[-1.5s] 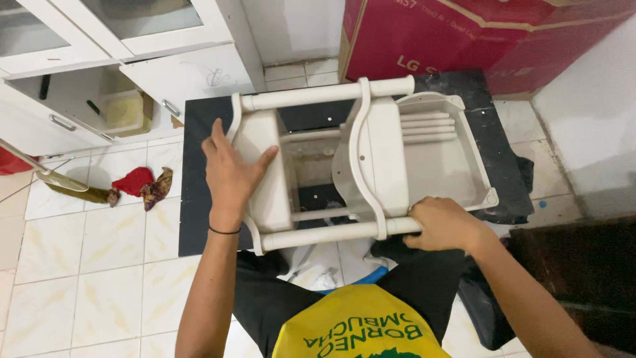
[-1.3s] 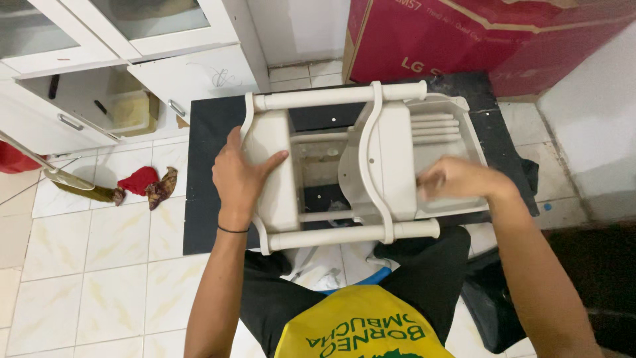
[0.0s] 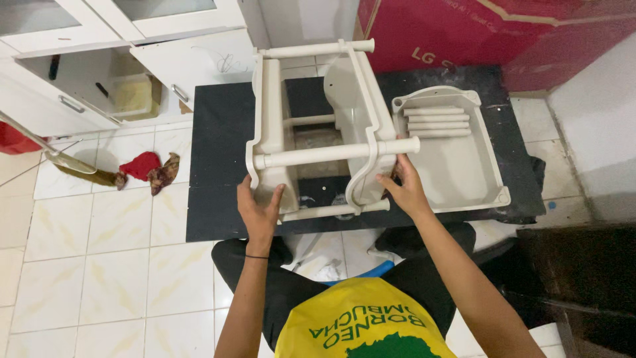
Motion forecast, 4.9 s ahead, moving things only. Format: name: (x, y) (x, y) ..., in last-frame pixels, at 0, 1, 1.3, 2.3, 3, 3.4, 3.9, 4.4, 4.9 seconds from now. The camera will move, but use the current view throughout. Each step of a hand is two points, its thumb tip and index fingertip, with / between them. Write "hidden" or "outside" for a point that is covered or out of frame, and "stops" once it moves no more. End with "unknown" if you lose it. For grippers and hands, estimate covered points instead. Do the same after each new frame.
white plastic two-tier rack: (318, 134) (320, 172) (322, 170) (326, 151) (366, 168) (364, 168) (359, 175) stops
left hand: (283, 186)/(252, 174) (342, 181)/(337, 169) (346, 172)/(340, 159) (351, 175)/(352, 177) (312, 158)/(297, 135) (299, 144)/(303, 129) (261, 129)/(317, 136) (271, 127)/(309, 160) (282, 125)/(299, 153)
right hand: (378, 177)/(397, 137) (430, 171)/(428, 152) (417, 162)/(417, 149) (417, 175)/(417, 171) (470, 141)/(465, 134) (377, 160)/(357, 124) (366, 164)/(361, 157) (368, 168)/(364, 164) (349, 163)/(345, 144)

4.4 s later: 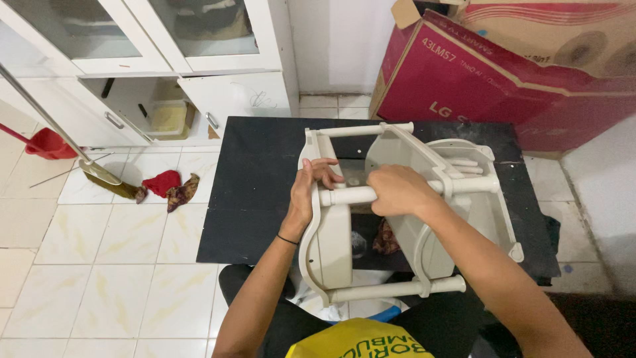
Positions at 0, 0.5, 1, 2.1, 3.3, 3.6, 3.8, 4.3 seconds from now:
white plastic two-tier rack: (376, 211) (375, 208) (376, 208) (378, 208) (384, 214) (384, 210) (381, 194) (347, 140)
left hand: (299, 157)/(330, 191) (308, 156)/(321, 183) (314, 159)/(325, 185) (322, 166)/(330, 185) (340, 185)/(345, 196) (338, 170)/(348, 182) (300, 170)/(307, 166) (291, 193)/(287, 181)
right hand: (384, 202)/(380, 198) (366, 197)/(363, 179) (376, 197)/(377, 189) (375, 199)/(380, 192) (390, 211)/(390, 206) (386, 206)/(389, 196) (394, 191)/(397, 184) (402, 172)/(404, 170)

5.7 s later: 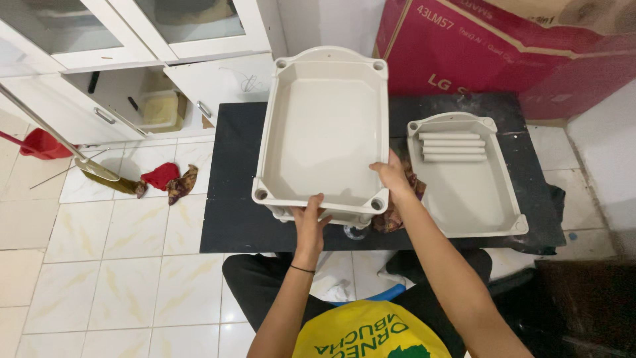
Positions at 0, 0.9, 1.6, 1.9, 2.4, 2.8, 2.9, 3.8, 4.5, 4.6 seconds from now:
white plastic two-tier rack: (325, 139) (332, 153) (336, 151) (337, 150) (331, 150) stops
left hand: (318, 196)/(302, 191) (258, 172)/(266, 165) (253, 141)/(263, 140) (256, 131)/(264, 133) (223, 160)/(231, 157) (365, 230)/(365, 225) (375, 229)/(375, 220) (426, 179)/(409, 167) (432, 183)/(413, 171) (435, 184)/(416, 171)
right hand: (373, 165)/(372, 148) (378, 169)/(381, 164) (366, 192)/(370, 190) (364, 192)/(368, 188) (363, 235)/(360, 224) (400, 237)/(394, 237) (410, 233)/(403, 232) (426, 183)/(430, 162) (427, 181)/(425, 171) (434, 179)/(431, 168)

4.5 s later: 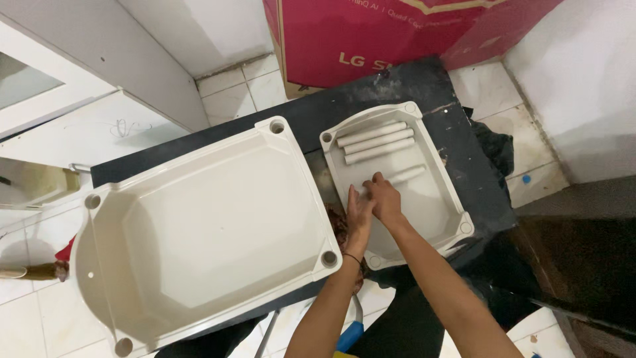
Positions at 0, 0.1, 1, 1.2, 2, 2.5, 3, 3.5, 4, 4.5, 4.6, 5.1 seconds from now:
white plastic two-tier rack: (209, 239) (209, 239) (209, 239) (209, 239) (211, 246) (209, 251) (215, 229) (183, 249) (159, 240) (188, 240) (189, 238) (210, 226)
white plastic tube: (396, 179) (398, 182) (393, 229) (365, 248) (337, 266) (344, 257) (336, 243) (319, 235) (324, 201) (346, 230) (348, 234) (352, 274)
left hand: (373, 200)/(352, 185) (375, 203)/(354, 186) (311, 243)/(318, 240) (315, 237)/(320, 231) (327, 240)/(332, 232) (328, 247)/(330, 239) (337, 261)/(318, 239) (323, 256)/(312, 232) (268, 269)/(254, 252) (258, 284)/(241, 266) (260, 284)/(244, 270) (271, 282)/(257, 270)
right hand: (369, 194)/(364, 183) (375, 193)/(370, 180) (415, 201)/(415, 167) (380, 216)/(382, 183) (339, 241)/(341, 211) (344, 241)/(353, 200) (338, 214)/(337, 204) (329, 206)/(326, 191) (352, 174)/(345, 154) (374, 210)/(365, 202) (376, 213)/(364, 206) (362, 266)/(366, 262)

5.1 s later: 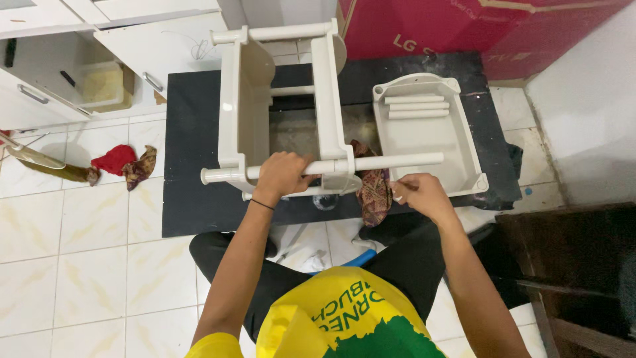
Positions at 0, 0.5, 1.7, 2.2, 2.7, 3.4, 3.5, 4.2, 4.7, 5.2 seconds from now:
white plastic tube: (397, 161) (393, 168) (398, 178) (395, 178) (398, 185) (398, 184) (400, 184) (400, 179) (402, 187) (400, 185)
left hand: (317, 177)/(307, 167) (309, 181)/(303, 174) (316, 187)/(311, 179) (316, 188)/(314, 179) (316, 193)/(313, 185) (318, 190)/(318, 181) (319, 191)/(317, 181) (323, 190)/(317, 176) (319, 196)/(320, 187) (320, 192)/(318, 189)
right hand: (393, 183)/(394, 184) (376, 184)/(383, 164) (373, 187)/(379, 178) (365, 187)/(369, 176) (371, 194)/(374, 187) (363, 189)/(367, 180) (364, 189)/(367, 183) (366, 189)/(373, 181) (376, 197)/(381, 190) (376, 192)/(377, 187)

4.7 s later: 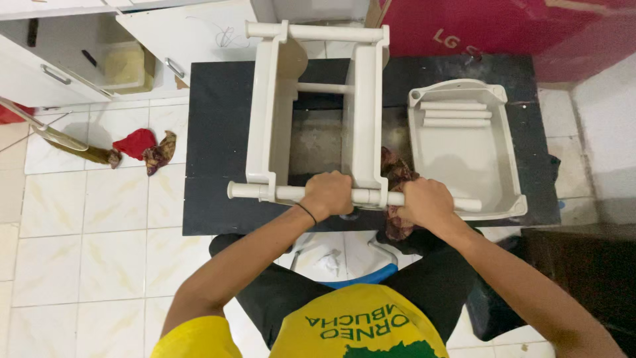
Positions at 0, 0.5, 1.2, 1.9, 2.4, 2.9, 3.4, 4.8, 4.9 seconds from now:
white plastic two-tier rack: (318, 117) (316, 118) (317, 110) (316, 116) (319, 111) (319, 115) (320, 106) (298, 105) (297, 103)
white plastic tube: (434, 202) (433, 200) (430, 191) (428, 192) (433, 187) (434, 193) (437, 179) (425, 130) (424, 131)
left hand: (343, 205)/(343, 194) (343, 200)/(342, 196) (344, 188)/(343, 179) (285, 168)/(281, 160) (231, 137)/(242, 121) (255, 151)/(249, 133) (288, 161)/(254, 129) (287, 204)/(249, 180) (306, 202)/(269, 179)
right hand: (404, 211)/(410, 202) (405, 206)/(406, 199) (394, 202)/(403, 193) (397, 200)/(402, 191) (399, 196)/(404, 188) (400, 201)/(403, 193) (415, 207)/(419, 200) (412, 121)/(424, 111) (409, 118)/(434, 92)

